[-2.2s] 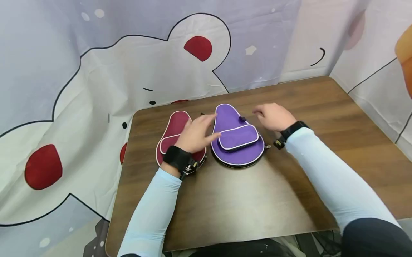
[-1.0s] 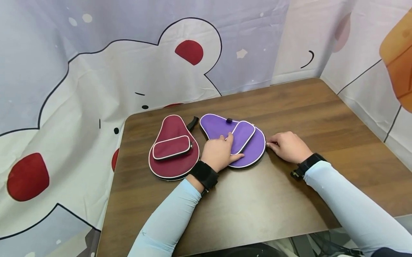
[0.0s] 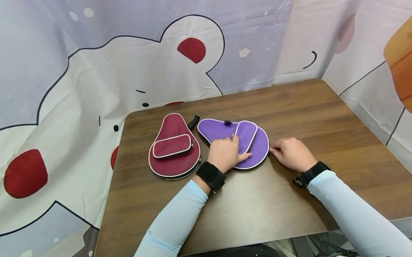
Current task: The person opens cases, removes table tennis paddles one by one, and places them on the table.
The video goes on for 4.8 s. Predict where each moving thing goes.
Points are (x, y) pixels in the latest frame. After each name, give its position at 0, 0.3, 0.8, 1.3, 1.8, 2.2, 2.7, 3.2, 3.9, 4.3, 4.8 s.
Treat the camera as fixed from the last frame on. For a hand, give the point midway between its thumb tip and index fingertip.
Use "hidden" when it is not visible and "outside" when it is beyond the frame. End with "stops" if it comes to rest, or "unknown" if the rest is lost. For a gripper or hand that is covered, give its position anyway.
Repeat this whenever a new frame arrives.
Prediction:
left hand: (244, 149) (248, 153) (227, 143) (228, 145) (229, 147) stops
right hand: (273, 150) (276, 141) (272, 125) (272, 125) (273, 127) (274, 129) (275, 133) (275, 136) (273, 142) (270, 147) (263, 149)

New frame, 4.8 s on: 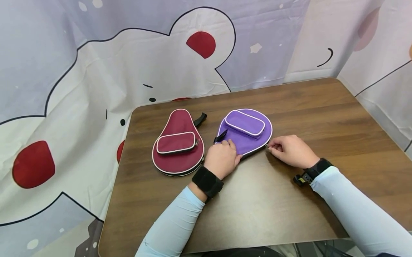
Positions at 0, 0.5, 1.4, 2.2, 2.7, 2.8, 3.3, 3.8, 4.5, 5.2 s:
purple paddle case: (241, 137) (239, 137) (235, 136) (235, 136) (233, 133) (233, 133) (232, 132) stops
right hand: (272, 149) (271, 139) (265, 135) (263, 140) (260, 138) (260, 138) (258, 138) (256, 142) (255, 150) (253, 161)

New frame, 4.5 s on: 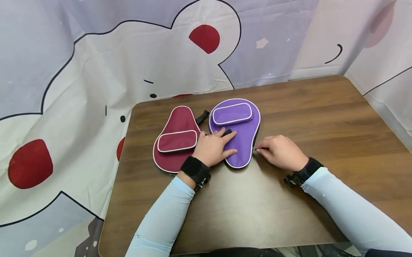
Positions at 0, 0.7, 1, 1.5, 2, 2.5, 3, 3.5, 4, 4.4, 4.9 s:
purple paddle case: (236, 130) (235, 129) (235, 129) (235, 129) (234, 129) (233, 130) (234, 131) (234, 131) (227, 130) (222, 138) (224, 139)
left hand: (238, 142) (239, 142) (239, 142) (239, 142) (239, 141) (238, 141) (238, 144) (236, 147) (224, 137) (201, 135) (199, 140)
right hand: (259, 151) (257, 162) (255, 166) (249, 174) (241, 175) (233, 176) (242, 162) (256, 138) (234, 140) (215, 150) (249, 147)

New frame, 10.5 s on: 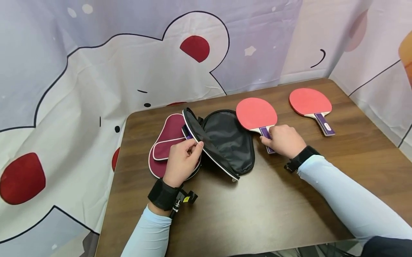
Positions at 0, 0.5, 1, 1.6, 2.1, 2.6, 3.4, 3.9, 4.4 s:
purple paddle case: (222, 143) (223, 143) (222, 143) (222, 143) (222, 141) (225, 138) (228, 137) (229, 141) (229, 141)
left hand: (200, 151) (201, 150) (202, 150) (203, 150) (206, 151) (203, 155) (205, 153) (206, 152) (208, 155)
right hand: (270, 139) (276, 136) (274, 135) (248, 143) (222, 165) (238, 155) (251, 150) (253, 151) (257, 153)

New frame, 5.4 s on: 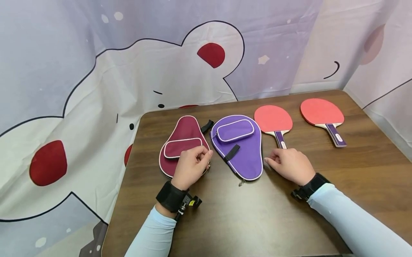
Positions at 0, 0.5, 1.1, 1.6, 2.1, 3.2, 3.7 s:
maroon paddle case: (184, 148) (184, 148) (185, 149) (185, 149) (183, 150) (220, 145) (228, 146)
left hand: (212, 157) (196, 149) (181, 148) (181, 150) (179, 150) (219, 145) (226, 148)
right hand: (271, 162) (269, 163) (268, 162) (267, 160) (260, 154) (228, 143) (235, 146)

